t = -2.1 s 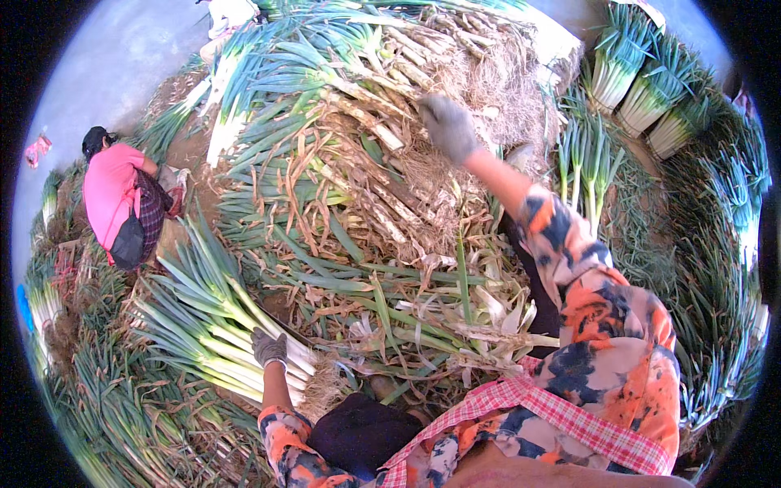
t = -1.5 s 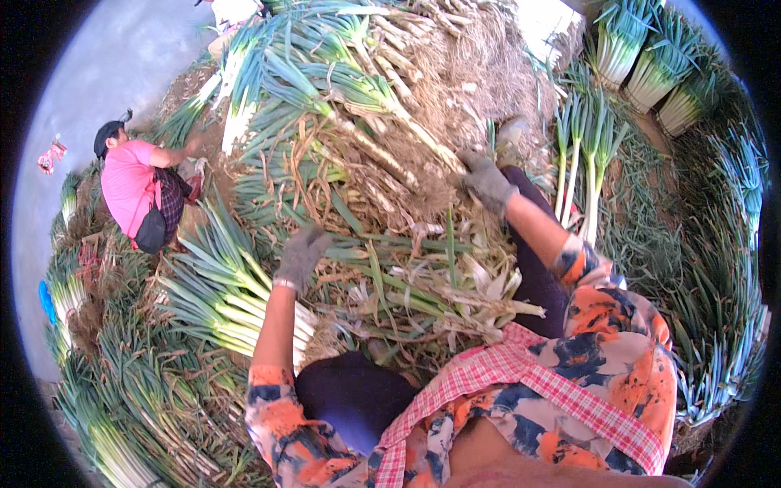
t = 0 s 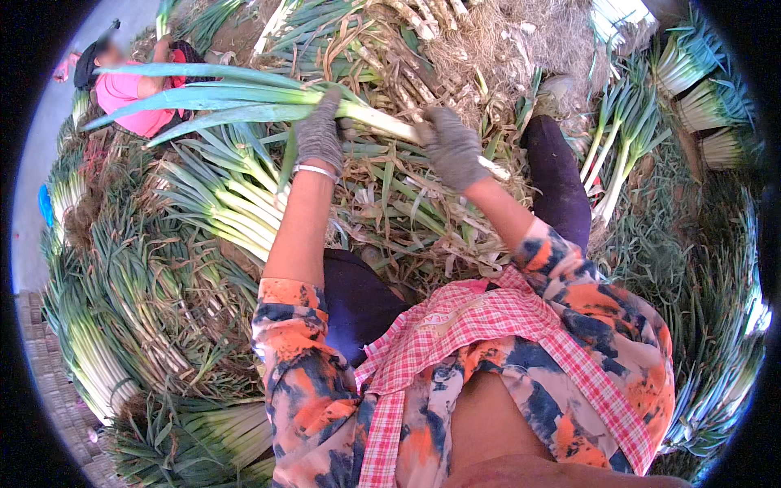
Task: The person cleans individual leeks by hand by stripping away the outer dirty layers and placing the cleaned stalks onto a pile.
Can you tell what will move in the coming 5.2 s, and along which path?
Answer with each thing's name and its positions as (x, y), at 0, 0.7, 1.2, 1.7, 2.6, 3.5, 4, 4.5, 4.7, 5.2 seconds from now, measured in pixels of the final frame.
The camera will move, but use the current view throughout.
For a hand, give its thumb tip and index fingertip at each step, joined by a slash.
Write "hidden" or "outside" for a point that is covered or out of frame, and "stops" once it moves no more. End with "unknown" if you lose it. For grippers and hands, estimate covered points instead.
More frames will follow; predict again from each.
leek with green leaves: (336, 106) (319, 115) (264, 157) (259, 162) (222, 138) (245, 219) hidden hidden hidden hidden
leek with green leaves: hidden hidden hidden hidden hidden outside outside (410, 14) (413, 17) (434, 9)
left hand: (337, 90)/(336, 96) (276, 91)/(298, 80) (208, 138)/(221, 128) (206, 151)/(219, 139) (213, 95)/(206, 83) (269, 217)/(264, 224) (275, 224)/(253, 229) (391, 59)/(388, 29) outside (467, 167)/(450, 151)
right hand: (425, 127)/(426, 105) (394, 173)/(392, 162) (472, 220)/(466, 209) (433, 230)/(421, 218) (399, 213)/(391, 195) (434, 66)/(435, 58) (443, 37)/(449, 33) (517, 218)/(528, 164) (517, 227)/(530, 178) (529, 148)/(517, 132)

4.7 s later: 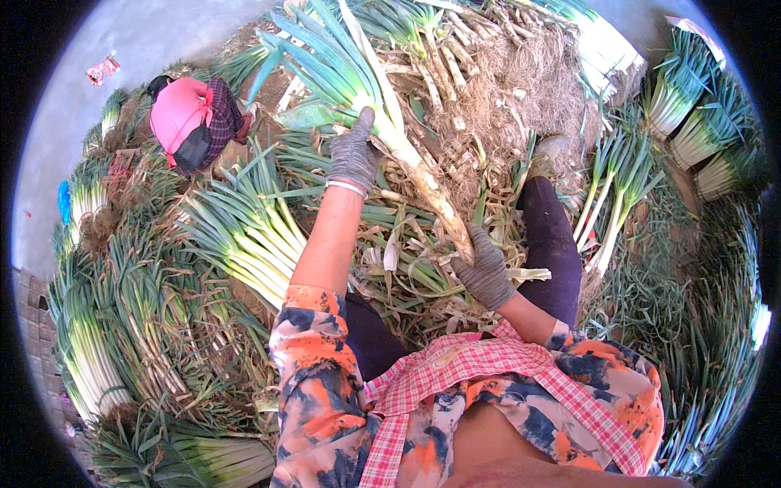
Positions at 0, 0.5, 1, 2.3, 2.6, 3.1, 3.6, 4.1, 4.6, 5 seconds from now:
leek with green leaves: (390, 134) (407, 121) (377, 171) (308, 166) (308, 179) (293, 194) (270, 198) (292, 178) (288, 182) (286, 193)
left hand: (369, 110)/(364, 104) (429, 221)/(421, 210) (363, 145)/(354, 148) (281, 148)/(278, 150) (267, 156)/(281, 152) (238, 168)/(252, 165) (220, 188)/(245, 184) (255, 153)/(276, 155) (236, 161)/(261, 153) (234, 166)/(266, 157)
right hand: (455, 259)/(466, 227) (468, 208)/(466, 196) (409, 187)/(410, 179) (455, 225)/(453, 217) (409, 258)/(402, 237) (423, 227)/(420, 208) (449, 291)/(448, 282) (365, 224)/(366, 208) (409, 196)/(402, 201) (447, 257)/(442, 243)

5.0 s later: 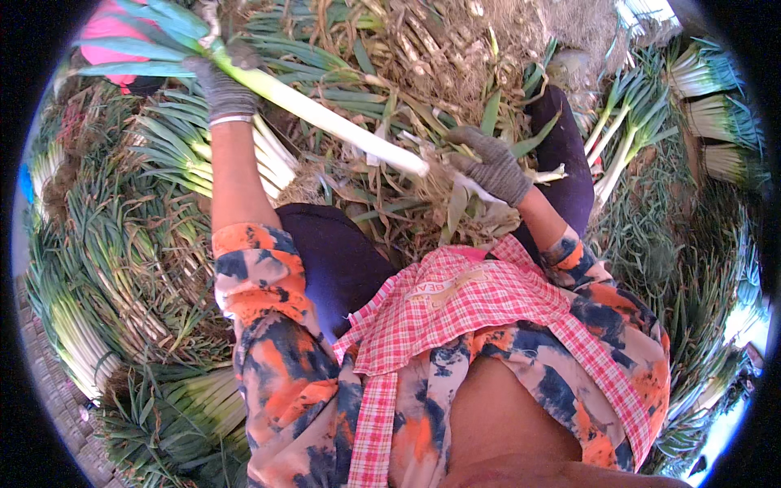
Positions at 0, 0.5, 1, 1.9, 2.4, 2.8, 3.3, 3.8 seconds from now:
leek with green leaves: (254, 79) (327, 14) (350, 25) (229, 142) (218, 130) hidden hidden hidden
left hand: (187, 54)/(230, 37) (369, 38)/(352, 34) (386, 42)/(372, 40) (251, 137)/(229, 139) (245, 146)/(228, 140) (246, 149)/(228, 142) (247, 145)/(229, 140) outside
right hand: (456, 166)/(452, 148) (376, 59)/(402, 29) (508, 35)/(504, 21) (403, 163)/(402, 147) (433, 27)/(433, 20) outside (506, 21)/(492, 26) (523, 183)/(510, 150)

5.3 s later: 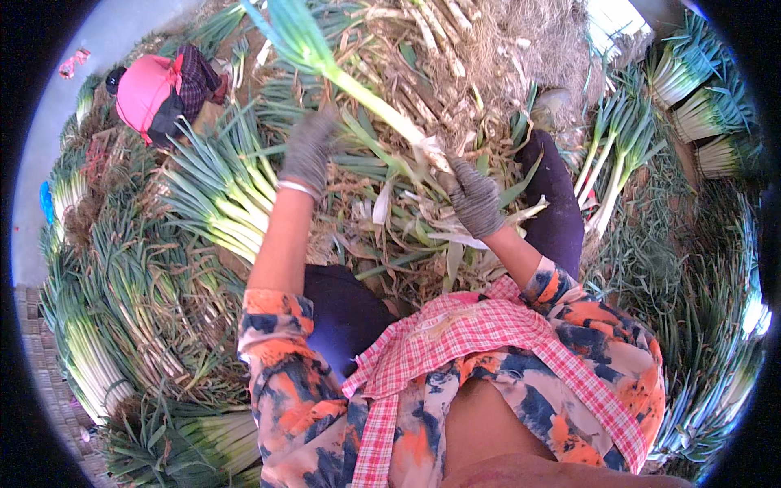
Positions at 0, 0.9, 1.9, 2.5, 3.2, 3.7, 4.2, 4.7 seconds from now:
leek with green leaves: (344, 83) (240, 212) (214, 188) (207, 172) (246, 173) hidden hidden hidden
leek with green leaves: hidden hidden hidden hidden outside (413, 2) (410, 77) (403, 43)
left hand: (335, 113)/(339, 117) (185, 193)/(197, 195) (203, 175)/(226, 169) (219, 165)/(218, 171) (278, 197)/(252, 188) (291, 221)/(274, 206) (380, 108)/(373, 81) (431, 180)/(420, 164)
right hand: (446, 181)/(448, 160) (485, 239)/(476, 230) (333, 258)/(318, 227) (407, 236)/(406, 221) (425, 82)/(424, 74) (436, 55)/(445, 46) (460, 219)/(462, 181) (476, 173)/(477, 141)

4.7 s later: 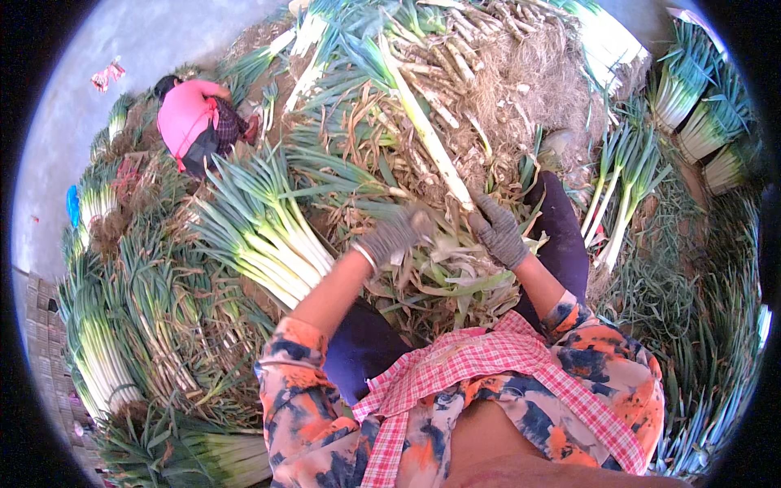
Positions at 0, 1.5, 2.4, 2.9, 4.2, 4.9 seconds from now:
leek with green leaves: (411, 107) (356, 132) (345, 168) (346, 168) (275, 227) (235, 207)
left hand: (433, 222)/(426, 209) (439, 236)/(439, 240) (340, 155)/(348, 160) (342, 165)/(350, 160) (228, 218)/(245, 217) (227, 206)/(233, 198)
right hand: (473, 218)/(474, 190) (441, 208)/(435, 196) (385, 164)/(388, 154) (373, 170)/(374, 157) (487, 285)/(481, 278) (341, 251)/(335, 233)

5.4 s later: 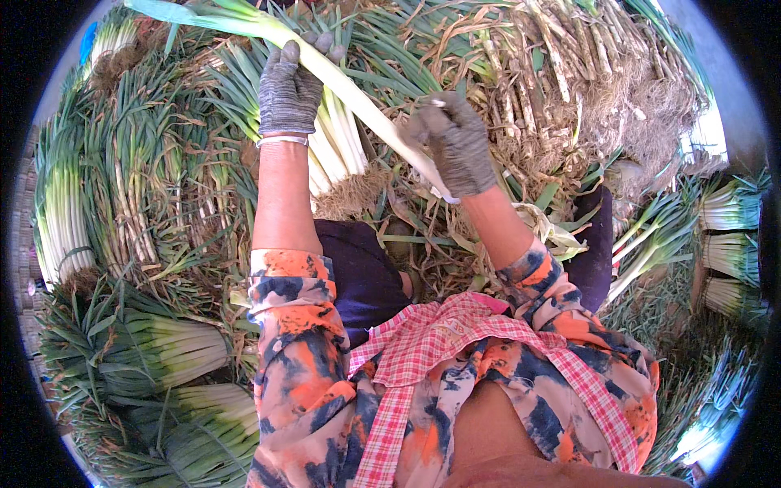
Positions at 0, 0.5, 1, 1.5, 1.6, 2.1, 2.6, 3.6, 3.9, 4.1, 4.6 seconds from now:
leek with green leaves: (303, 54) (269, 45) (255, 87) (281, 131) (278, 133) hidden hidden hidden hidden hidden hidden
leek with green leaves: hidden hidden hidden (550, 12) (550, 12) (565, 18) (562, 64) (528, 82) (518, 90) (523, 97) (391, 49)
left hand: (291, 47)/(300, 38) (250, 25)/(254, 16) (266, 78)/(252, 85) (312, 138)/(291, 132) (309, 142)/(287, 134) (341, 139)/(319, 122) (529, 36)/(519, 34) (522, 58)/(511, 63) (506, 62)/(502, 63) (509, 64)/(508, 67) (361, 2)/(368, 6)
right hand: (428, 110)/(419, 111) (409, 179)/(405, 171) (463, 265)/(462, 255) (517, 163)/(516, 140) (551, 100)/(554, 82) (572, 89)/(571, 95) (555, 230)/(546, 224) (552, 146)/(554, 141) (540, 125)/(522, 123) (556, 135)/(547, 136) (522, 235)/(520, 220)

